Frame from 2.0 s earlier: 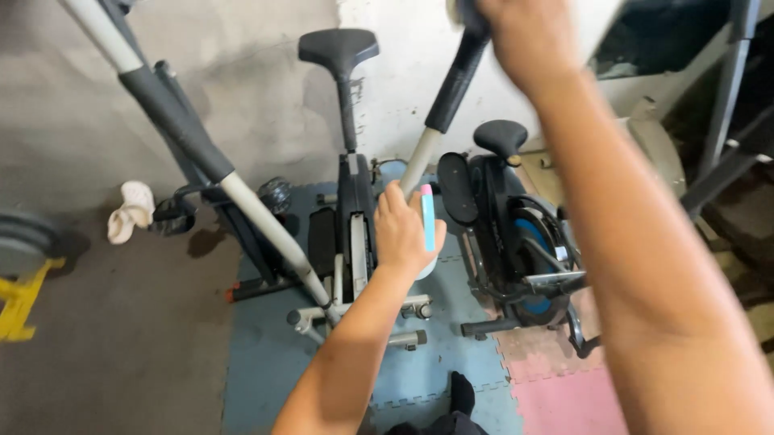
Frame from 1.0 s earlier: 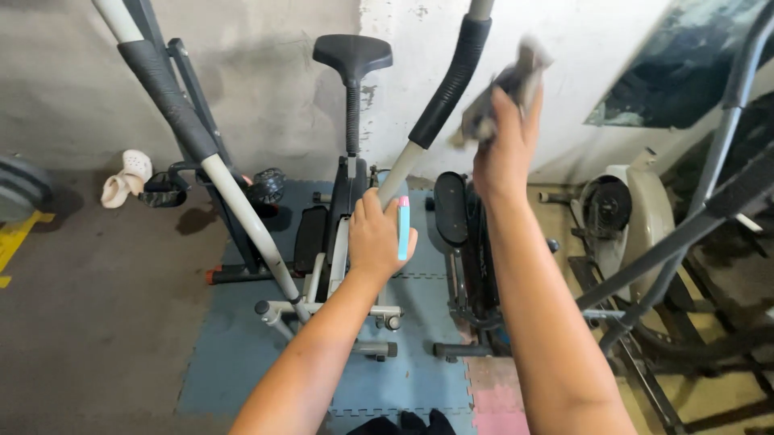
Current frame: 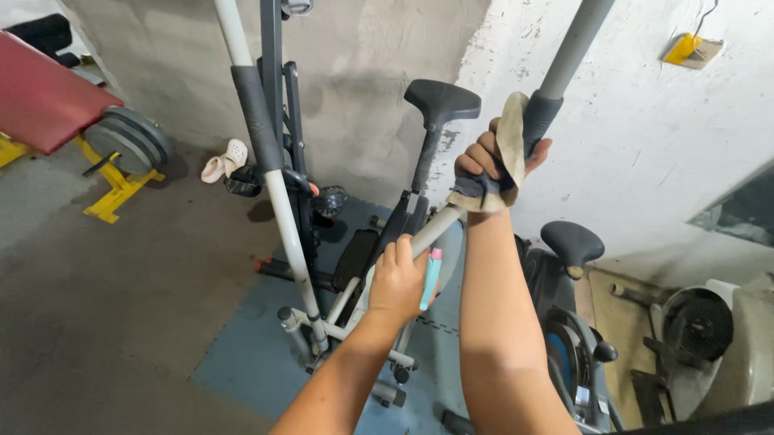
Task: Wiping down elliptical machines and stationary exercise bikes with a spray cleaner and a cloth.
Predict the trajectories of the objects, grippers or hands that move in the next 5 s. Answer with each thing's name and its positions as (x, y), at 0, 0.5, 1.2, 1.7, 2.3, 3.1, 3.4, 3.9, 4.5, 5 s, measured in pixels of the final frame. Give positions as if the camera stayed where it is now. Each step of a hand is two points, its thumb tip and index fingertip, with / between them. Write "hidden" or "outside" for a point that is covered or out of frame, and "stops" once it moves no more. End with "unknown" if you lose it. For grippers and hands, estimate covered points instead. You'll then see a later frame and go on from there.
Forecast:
white spray bottle with teal and pink nozzle: (428, 288) (429, 298) (395, 328) (391, 330) (338, 348) (306, 318) (299, 315) (295, 318) (290, 315) (293, 309)
beige and purple-grey cleaning cloth: (499, 163) (466, 202) (466, 229) (500, 179) (469, 211) (376, 310) (387, 287) (418, 313) (404, 352) (396, 361)
left hand: (430, 270)/(425, 249) (435, 287)/(431, 258) (417, 309)/(419, 278) (416, 311)/(419, 291) (352, 324)/(357, 309) (314, 293)/(320, 280) (307, 290)/(314, 279) (306, 294)/(311, 282) stops
right hand: (552, 145)/(512, 132) (490, 169)/(480, 171) (436, 225)/(472, 239) (418, 201)/(439, 197) (400, 245)/(415, 241) (357, 344)/(353, 318) (372, 320)/(365, 284) (384, 329)/(390, 320) (373, 353)/(383, 344) (371, 359)/(379, 351)

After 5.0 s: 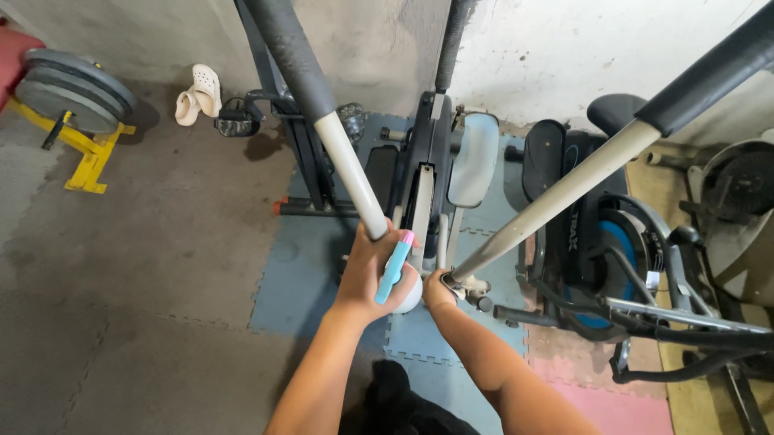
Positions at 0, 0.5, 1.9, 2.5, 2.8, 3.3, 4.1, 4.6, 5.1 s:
white spray bottle with teal and pink nozzle: (400, 282) (401, 291) (404, 294) (397, 301) (373, 317) (377, 365) (374, 302) (379, 299) (375, 287)
beige and purple-grey cleaning cloth: (460, 286) (444, 279) (533, 203) (525, 228) (513, 289) (453, 286) outside (331, 69) (325, 58)
left hand: (405, 265)/(411, 243) (410, 271)/(423, 251) (422, 272)/(433, 246) (419, 276)/(428, 259) (396, 285)/(405, 262) (422, 335)/(426, 317) (415, 231)/(409, 212) (415, 238)/(397, 213) (402, 223)/(384, 203)
right hand: (434, 290)/(439, 280) (430, 300)/(431, 290) (561, 196)/(531, 195) (562, 201)/(536, 206) (543, 285)/(525, 267) (475, 292)/(452, 267) (303, 72)/outside (302, 65)/(308, 77) (294, 87)/(323, 67)

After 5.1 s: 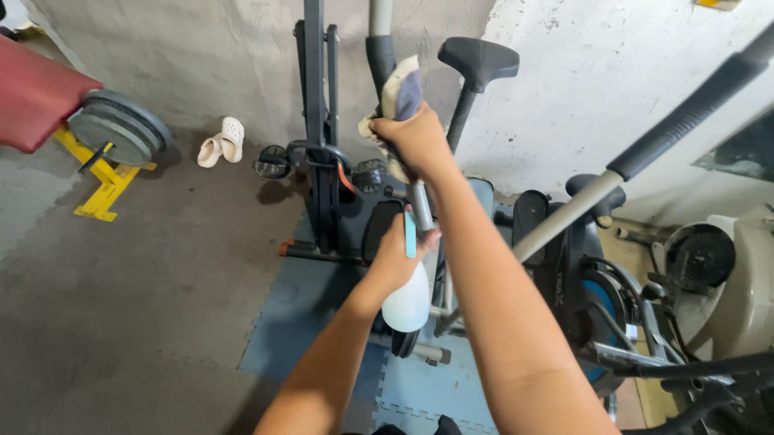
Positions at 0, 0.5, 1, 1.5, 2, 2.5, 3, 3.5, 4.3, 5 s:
white spray bottle with teal and pink nozzle: (408, 288) (411, 289) (399, 302) (363, 315) (378, 294) (397, 282) (392, 280) (360, 287) (334, 307) (323, 307)
beige and purple-grey cleaning cloth: (399, 106) (381, 117) (356, 63) (372, 51) (369, 87) (397, 98) (438, 174) (468, 235) (416, 306) (399, 323)
left hand: (435, 235)/(420, 220) (428, 231)/(425, 207) (446, 252)/(445, 232) (428, 272)/(429, 228) (415, 257)/(415, 230) (433, 238)/(417, 208) (412, 243)/(413, 229) (379, 255)/(385, 239) (356, 293)/(366, 283) (342, 293)/(351, 283)
right hand: (376, 122)/(395, 113) (404, 144)/(396, 96) (358, 104)/(393, 27) (340, 48)/(369, 41) (340, 70)/(349, 80) (366, 110)/(385, 111) (422, 191)/(453, 177) (436, 232)/(444, 231) (401, 292)/(411, 292) (398, 306)/(412, 315)

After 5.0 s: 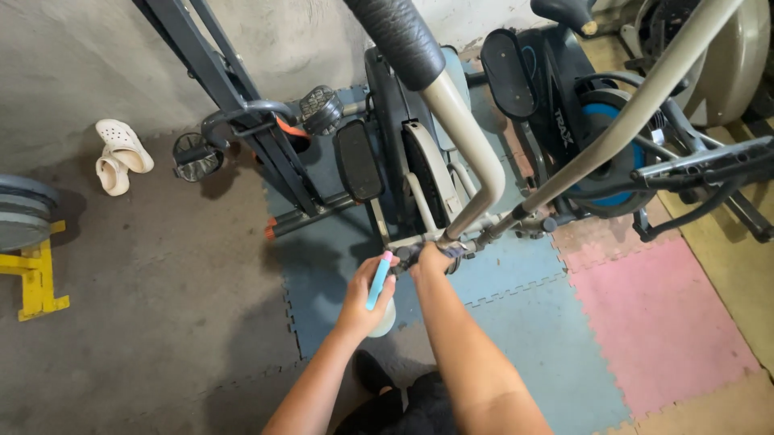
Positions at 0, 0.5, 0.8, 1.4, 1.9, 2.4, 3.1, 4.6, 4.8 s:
white spray bottle with teal and pink nozzle: (380, 303) (358, 302) (341, 312) (336, 303) (340, 300) (350, 295) (358, 279) (382, 287) (386, 282)
beige and purple-grey cleaning cloth: (435, 254) (392, 236) (423, 255) (413, 246) (395, 222) (381, 245) (384, 244) (453, 257) (456, 200)
left hand: (392, 278)/(393, 260) (370, 277)/(372, 258) (353, 288)/(355, 270) (348, 283)/(350, 265) (352, 280)/(356, 259) (361, 277)/(361, 255) (367, 262)/(369, 240) (395, 288)/(403, 267) (396, 284)/(403, 261)
right hand: (426, 239)/(443, 239) (384, 260)/(407, 228) (397, 247)/(408, 239) (385, 267)/(394, 251) (384, 229)/(399, 213) (376, 254)/(385, 257) (384, 255)/(393, 244) (452, 252)/(453, 249) (449, 222)/(457, 199)

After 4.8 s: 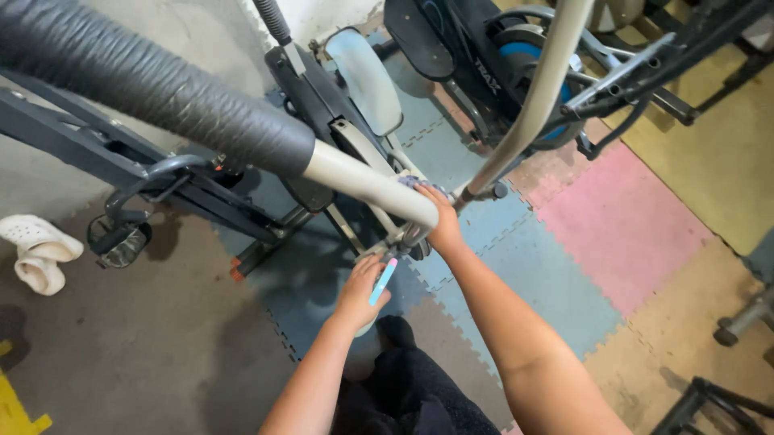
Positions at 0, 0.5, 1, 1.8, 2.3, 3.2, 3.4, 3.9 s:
white spray bottle with teal and pink nozzle: (375, 297) (377, 295) (377, 296) (358, 309) (328, 315) (321, 341) (315, 350) (323, 353)
beige and purple-grey cleaning cloth: (415, 187) (422, 211) (447, 197) (399, 268) (380, 222) (378, 244) (375, 256) (439, 283)
left hand: (386, 296)/(384, 269) (386, 288)/(385, 268) (388, 294)/(386, 268) (369, 300)/(370, 275) (337, 305)/(335, 280) (332, 331)/(334, 306) (328, 339)/(331, 315) (341, 337)/(347, 318)
right hand: (416, 212)/(416, 186) (411, 235)/(412, 216) (447, 218)/(446, 200) (404, 269)/(403, 266) (390, 220)/(402, 209) (374, 283)/(377, 262) (381, 299)/(385, 287) (444, 283)/(439, 283)

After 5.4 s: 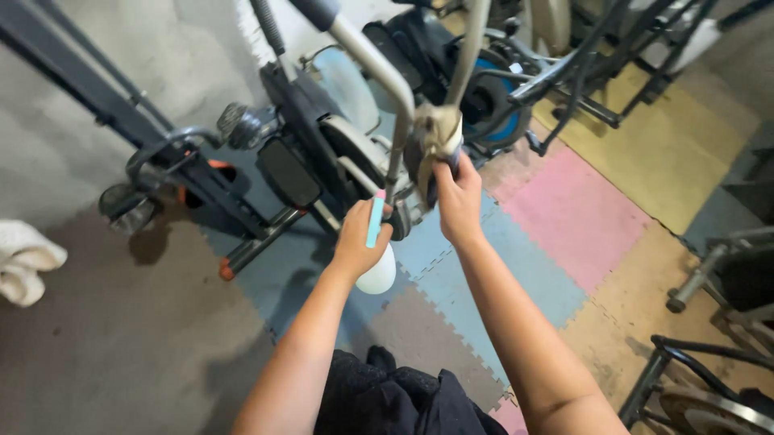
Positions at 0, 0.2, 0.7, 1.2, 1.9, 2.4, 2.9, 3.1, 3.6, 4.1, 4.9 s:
white spray bottle with teal and pink nozzle: (376, 254) (381, 250) (383, 245) (409, 259) (502, 234) (522, 162) (550, 68) (565, 36) (578, 24) (618, 13) (612, 39)
beige and purple-grey cleaning cloth: (437, 143) (427, 70) (424, 164) (481, 229) (550, 190) (575, 135) outside outside (597, 37) outside (592, 93)
left hand: (385, 226)/(386, 210) (396, 215)/(395, 203) (411, 232)/(416, 213) (435, 242)/(443, 229) (527, 221)/(526, 202) (542, 150)/(550, 130) (573, 52)/(583, 31) (588, 20)/outside (597, 9)/outside outside (656, 15)/outside
right hand: (437, 162)/(433, 149) (430, 125)/(439, 85) (428, 187)/(429, 167) (486, 233)/(483, 227) (556, 211)/(570, 166) (582, 147)/(579, 133) outside outside (584, 73)/(590, 43) outside (605, 80)/(590, 84)

